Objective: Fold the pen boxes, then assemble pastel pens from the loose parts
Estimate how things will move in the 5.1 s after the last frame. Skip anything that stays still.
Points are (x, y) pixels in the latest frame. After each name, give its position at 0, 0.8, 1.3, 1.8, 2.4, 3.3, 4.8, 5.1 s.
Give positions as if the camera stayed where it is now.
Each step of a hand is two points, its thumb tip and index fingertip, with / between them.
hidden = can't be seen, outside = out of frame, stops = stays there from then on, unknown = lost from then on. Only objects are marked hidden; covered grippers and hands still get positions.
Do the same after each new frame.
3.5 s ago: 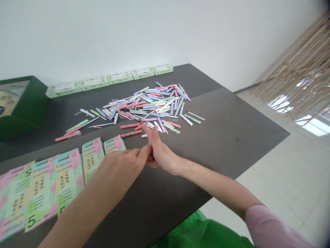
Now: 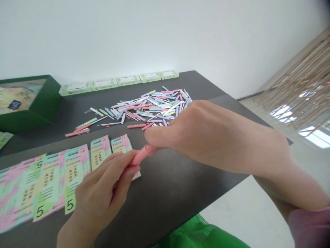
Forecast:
pink pen barrel: (141, 156) (127, 165) (96, 146) (99, 132) (145, 146) (81, 148) (127, 122) (125, 123)
left hand: (132, 166)/(138, 155) (131, 163)/(141, 171) (109, 144)/(117, 138) (112, 132)/(118, 131) (149, 149)/(148, 148) (97, 148)/(100, 148) (130, 128)/(125, 123) (127, 131)/(123, 126)
right hand: (150, 137)/(168, 149) (80, 136)/(133, 144) unknown

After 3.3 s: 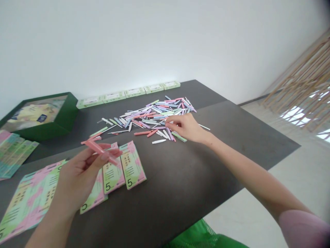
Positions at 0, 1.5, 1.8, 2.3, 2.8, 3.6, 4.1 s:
pink pen barrel: (100, 152) (134, 129) (132, 131) hidden hidden (132, 134) (132, 134)
pink pen barrel: (143, 133) (143, 133) (143, 133) (143, 133) (147, 133) (131, 159) (131, 163)
left hand: (111, 152)/(113, 152) (137, 135)/(133, 130) (134, 137)/(130, 133) (141, 136)/(139, 130) (147, 137)/(144, 133) (117, 170)/(128, 152) (112, 173)/(126, 153)
right hand: (167, 125)/(166, 129) (160, 130)/(157, 132) (159, 131)/(155, 132) (156, 135)/(156, 133) (156, 132)/(156, 131) (160, 148)/(146, 150) (158, 155)/(153, 159)

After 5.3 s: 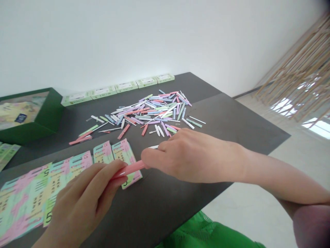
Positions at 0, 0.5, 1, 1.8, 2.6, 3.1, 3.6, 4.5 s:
pink pen barrel: (128, 169) (127, 168) (127, 171) hidden hidden hidden hidden (113, 166)
left hand: (118, 179)/(127, 163) (123, 176)/(128, 165) (139, 173)/(144, 183) (58, 126)/(65, 116) (138, 128)/(139, 130) (114, 133)/(124, 134) unknown
right hand: (155, 155)/(160, 163) (152, 154)/(148, 164) (109, 153)/(140, 160) (130, 91)/(131, 119) (144, 99)/(125, 101) (151, 110)/(128, 105) (142, 117)/(126, 112) (157, 122)/(155, 127)

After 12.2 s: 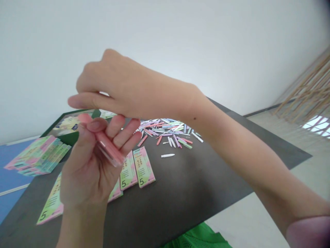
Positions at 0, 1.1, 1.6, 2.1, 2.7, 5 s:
pink pen barrel: (102, 141) hidden (146, 139) (136, 125) (152, 148) (139, 129)
right hand: (64, 96)/(115, 99) (111, 151)/(100, 150) (191, 153)/(180, 152) (185, 146)/(177, 145) (197, 157)/(191, 155) (168, 130)/(153, 121)

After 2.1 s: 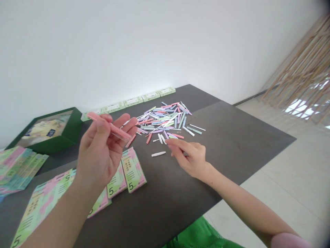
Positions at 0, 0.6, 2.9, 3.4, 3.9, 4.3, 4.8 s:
pink pen barrel: (109, 127) (141, 148) (108, 133) (114, 136) (119, 139) (122, 141) (109, 132)
left hand: (109, 117)/(115, 121) (145, 143)/(144, 144) (110, 122)/(112, 134) unknown
right hand: (171, 145)/(163, 145) (187, 155)/(180, 154) (153, 128)/(131, 120) (156, 128)/(133, 118) (156, 127)/(134, 117) (153, 129)/(134, 119) (158, 131)/(140, 124)

